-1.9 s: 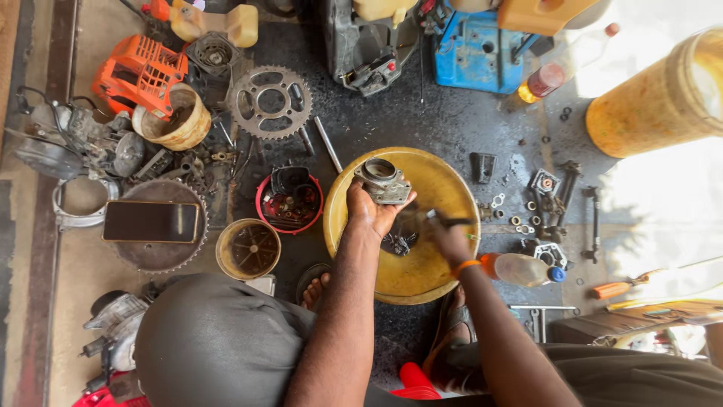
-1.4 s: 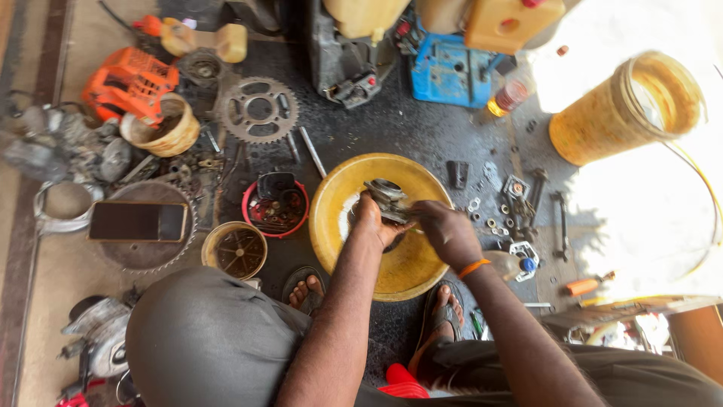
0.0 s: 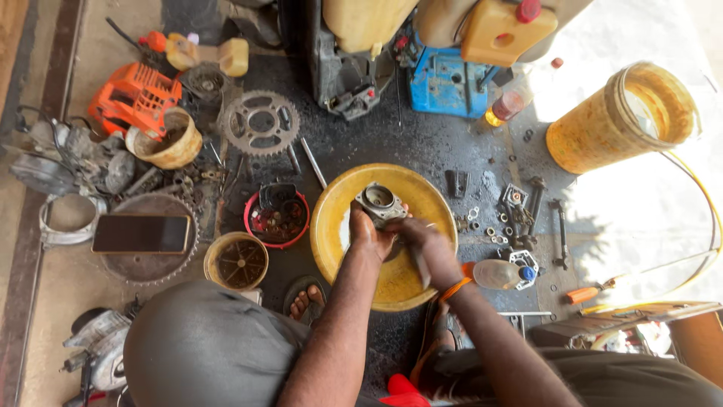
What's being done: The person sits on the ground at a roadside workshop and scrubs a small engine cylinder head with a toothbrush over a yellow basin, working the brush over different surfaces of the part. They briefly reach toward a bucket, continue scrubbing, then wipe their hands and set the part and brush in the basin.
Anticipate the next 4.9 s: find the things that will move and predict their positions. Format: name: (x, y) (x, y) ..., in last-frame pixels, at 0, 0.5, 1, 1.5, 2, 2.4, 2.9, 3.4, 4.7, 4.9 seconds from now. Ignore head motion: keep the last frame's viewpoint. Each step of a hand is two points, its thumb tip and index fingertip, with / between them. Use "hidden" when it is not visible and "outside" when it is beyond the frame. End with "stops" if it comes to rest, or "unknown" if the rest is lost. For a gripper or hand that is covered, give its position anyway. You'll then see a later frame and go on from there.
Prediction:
small metal engine part: (382, 203) (384, 202) (384, 201) (377, 201) (380, 203) (372, 202) (371, 215) (382, 218) (382, 208) (408, 221)
dark-handled paintbrush: (413, 251) (405, 264) (406, 266) (424, 223) (424, 242) (394, 245) (406, 234) (406, 236) (392, 237) (392, 237)
left hand: (358, 193)/(390, 189) (367, 193)/(400, 196) (364, 191)/(398, 189) (353, 187)/(386, 181) (360, 185)/(384, 188) (351, 188)/(372, 194) (368, 199)/(355, 209) (376, 198)/(379, 210) (389, 195)/(357, 204) (413, 194)/(405, 212)
right hand: (411, 239)/(396, 222) (407, 234)/(394, 222) (405, 236)/(394, 225) (430, 223)/(430, 211) (408, 240)/(405, 239) (387, 252)/(388, 250) (400, 222)/(396, 211) (402, 229)/(398, 218) (417, 217)/(412, 218) (425, 210)/(410, 213)

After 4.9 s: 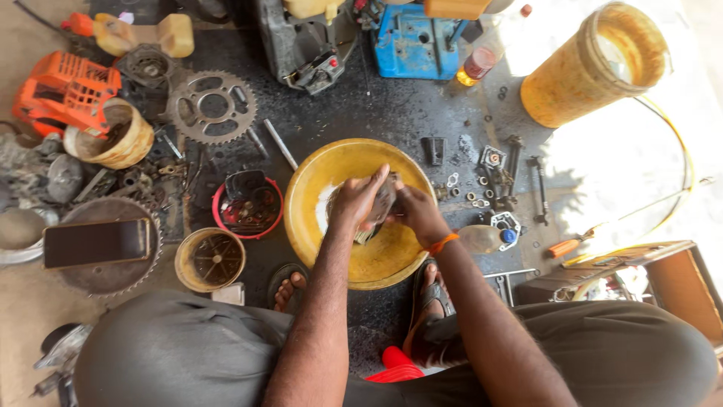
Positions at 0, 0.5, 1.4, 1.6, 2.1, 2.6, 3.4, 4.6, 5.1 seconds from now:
small metal engine part: (383, 198) (353, 183) (345, 173) (360, 174) (386, 185) (365, 175) (387, 181) stops
green toothbrush: hidden hidden (405, 211) (393, 218) (381, 208) (374, 224) (380, 208) (389, 223) (393, 232)
left hand: (384, 169)/(379, 188) (330, 162)/(366, 162) (325, 168)/(352, 162) (337, 162)/(361, 151) (354, 170)/(384, 161) (349, 171)/(371, 162) (360, 170)/(375, 173) (358, 165)/(390, 166) (365, 163)/(392, 174)
right hand: (399, 184)/(385, 189) (389, 187)/(373, 201) (425, 229)/(422, 236) (417, 238)/(409, 245) (399, 237)/(403, 234) (389, 240)/(395, 243) (397, 239)/(405, 243) (408, 247)/(409, 243) (409, 249)/(414, 248)

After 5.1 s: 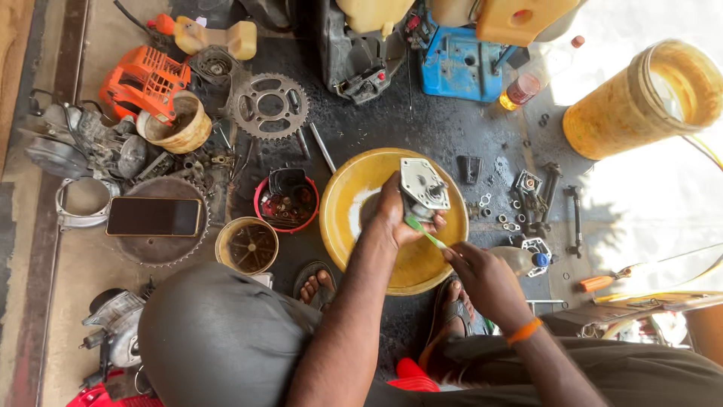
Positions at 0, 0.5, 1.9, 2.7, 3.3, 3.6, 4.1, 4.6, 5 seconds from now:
small metal engine part: (424, 188) (419, 186) (398, 177) (400, 177) (414, 184) (427, 192) (420, 191) (423, 192) (429, 192)
green toothbrush: (429, 236) (429, 234) (439, 226) (437, 213) (426, 208) (420, 202) (425, 215) (424, 230) (421, 215)
left hand: (407, 170)/(433, 182) (404, 172)/(432, 175) (380, 166)/(395, 163) (370, 164)/(386, 152) (385, 167)/(404, 167) (399, 173)/(418, 177) (397, 176)/(423, 175) (404, 182)/(418, 180) (397, 173)/(407, 173)
right hand: (445, 254)/(448, 255) (442, 248)/(445, 249) (453, 242)/(449, 242) (462, 233)/(453, 247) (435, 227)/(444, 229) (436, 225)/(444, 224) (436, 232)/(442, 231) (435, 243)/(440, 248) (434, 237)/(442, 248)

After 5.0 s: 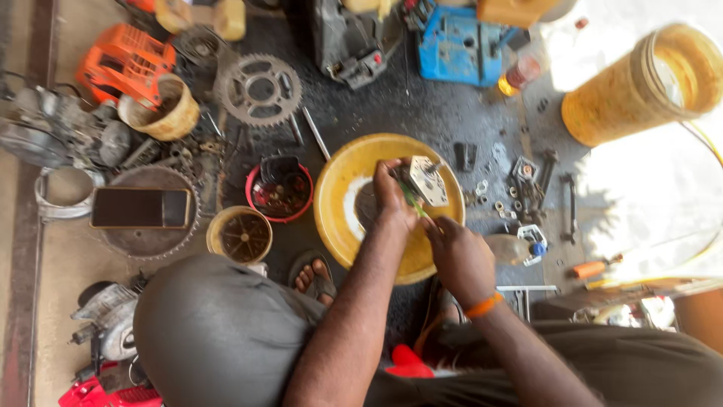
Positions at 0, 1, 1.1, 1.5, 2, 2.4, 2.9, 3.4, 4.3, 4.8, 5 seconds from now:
small metal engine part: (425, 182) (412, 183) (417, 180) (419, 184) (404, 177) (403, 179) (393, 184) (406, 170) (411, 181) stops
green toothbrush: (417, 207) (426, 222) (421, 216) (435, 222) (429, 214) (449, 196) (449, 196) (410, 220) (426, 205) (419, 216) (419, 209)
left hand: (392, 162)/(403, 162) (391, 161)/(421, 158) (392, 158)/(421, 155) (399, 160)/(425, 162) (393, 162)/(413, 157) (388, 168)/(412, 166) (364, 173)/(393, 178) (380, 157)/(396, 148) (389, 163)/(397, 164) (390, 169)/(396, 170) (390, 163)/(396, 163)
right hand: (430, 230)/(438, 240) (434, 237)/(440, 239) (436, 233)/(441, 234) (443, 231)/(448, 231) (446, 228)/(452, 227) (456, 213)/(460, 218) (453, 209)/(459, 215) (420, 228)/(418, 227) (434, 223)/(435, 236) (428, 227)/(427, 243) (431, 224)/(429, 237)

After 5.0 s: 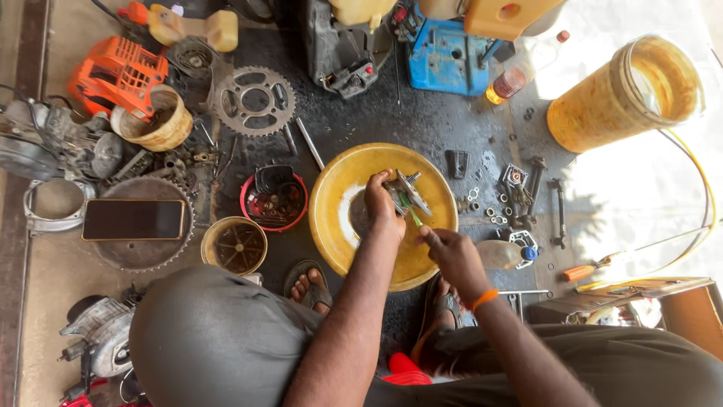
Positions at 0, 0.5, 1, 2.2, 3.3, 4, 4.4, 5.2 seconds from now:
small metal engine part: (407, 193) (421, 200) (415, 196) (388, 176) (406, 197) (415, 193) (401, 192) (402, 191)
green toothbrush: (413, 216) (415, 200) (418, 204) (413, 217) (411, 211) (409, 193) (410, 213) (410, 214)
left hand: (384, 171)/(390, 172) (389, 180)/(395, 178) (379, 181)/(387, 180) (359, 161)/(369, 162) (373, 174)/(383, 177) (382, 168)/(391, 176) (368, 176)/(389, 177) (374, 178)/(386, 172)
right hand: (426, 231)/(424, 243) (430, 226)/(434, 230) (426, 222)/(429, 225) (425, 227)/(430, 229) stops

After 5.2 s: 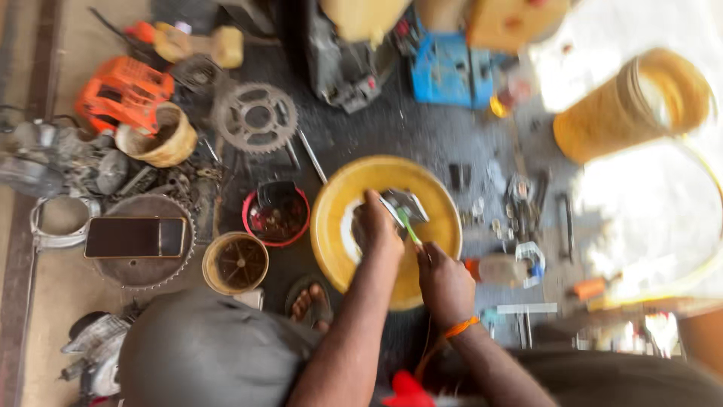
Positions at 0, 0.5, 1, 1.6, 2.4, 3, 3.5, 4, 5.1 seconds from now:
small metal engine part: (403, 207) (384, 188) (399, 198) (412, 201) (420, 213) (416, 219) (421, 225) (410, 213) (413, 211)
green toothbrush: (411, 232) (422, 232) (424, 232) (415, 240) (410, 247) (417, 244) (416, 230) (411, 238) (442, 201)
left hand: (374, 194)/(387, 187) (355, 173)/(357, 172) (377, 184)/(382, 175) (370, 170)/(408, 173) (380, 180)/(408, 190) (379, 184)/(413, 205) (374, 187)/(411, 209) (358, 183)/(399, 199) (397, 190)/(402, 181)
right hand: (419, 243)/(427, 248) (428, 241)/(434, 246) (440, 257)/(433, 252) (424, 256)/(424, 259) (421, 263)/(419, 274) (427, 258)/(429, 264) (426, 259)/(431, 265) (421, 258)/(428, 261) (431, 228)/(437, 220)

